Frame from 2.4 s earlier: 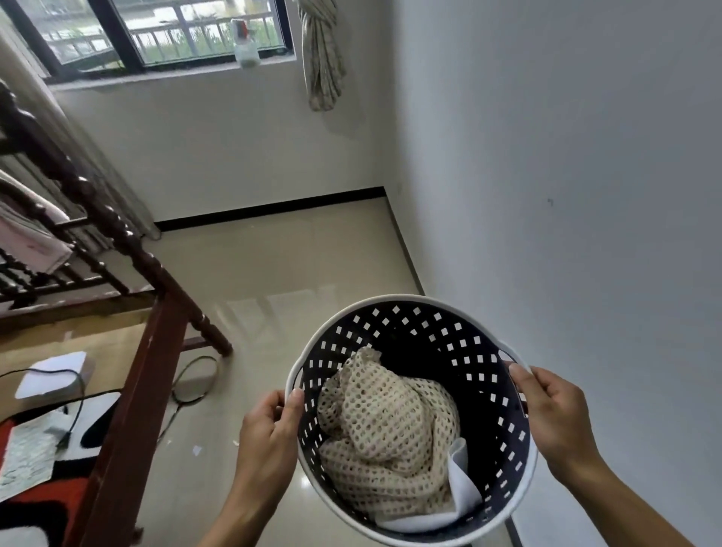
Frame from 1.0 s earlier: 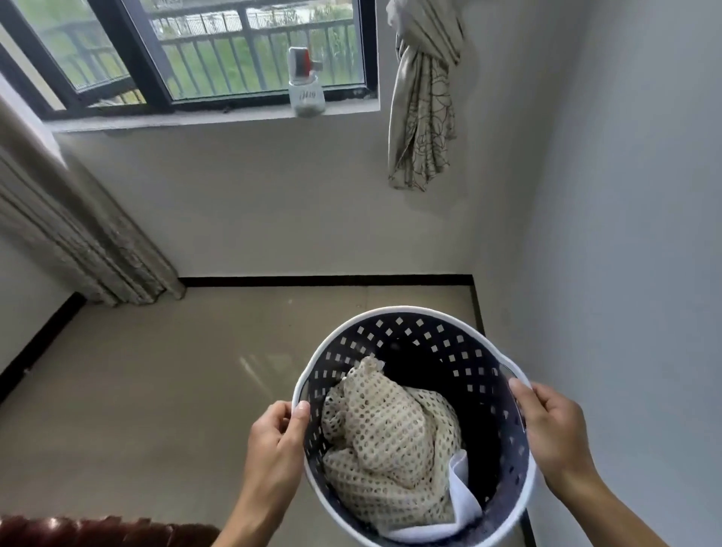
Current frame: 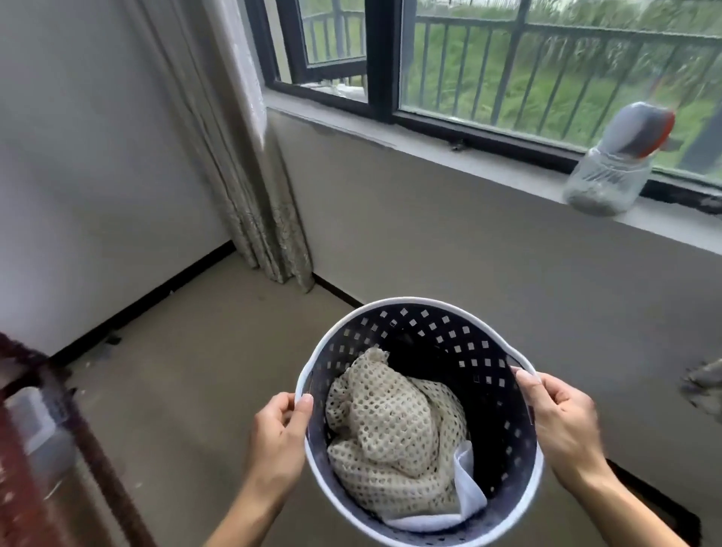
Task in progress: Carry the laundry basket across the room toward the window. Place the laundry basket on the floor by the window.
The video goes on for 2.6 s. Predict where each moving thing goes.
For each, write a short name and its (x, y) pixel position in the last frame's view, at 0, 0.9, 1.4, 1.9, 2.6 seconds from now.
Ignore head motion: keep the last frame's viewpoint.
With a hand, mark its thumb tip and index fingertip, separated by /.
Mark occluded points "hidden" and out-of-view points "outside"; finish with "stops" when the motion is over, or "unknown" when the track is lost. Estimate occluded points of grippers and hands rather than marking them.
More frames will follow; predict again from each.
round perforated laundry basket with clothes: (419, 425) (226, 225) (180, 177) (143, 168) (157, 221)
left hand: (308, 394)/(305, 423) (155, 244)/(152, 249) (123, 189)/(120, 191) (94, 180)/(100, 191) (126, 233)/(127, 231)
right hand: (518, 370)/(505, 395) (264, 190)/(281, 203) (213, 156)/(224, 160) (170, 148)/(176, 151) (188, 210)/(190, 213)

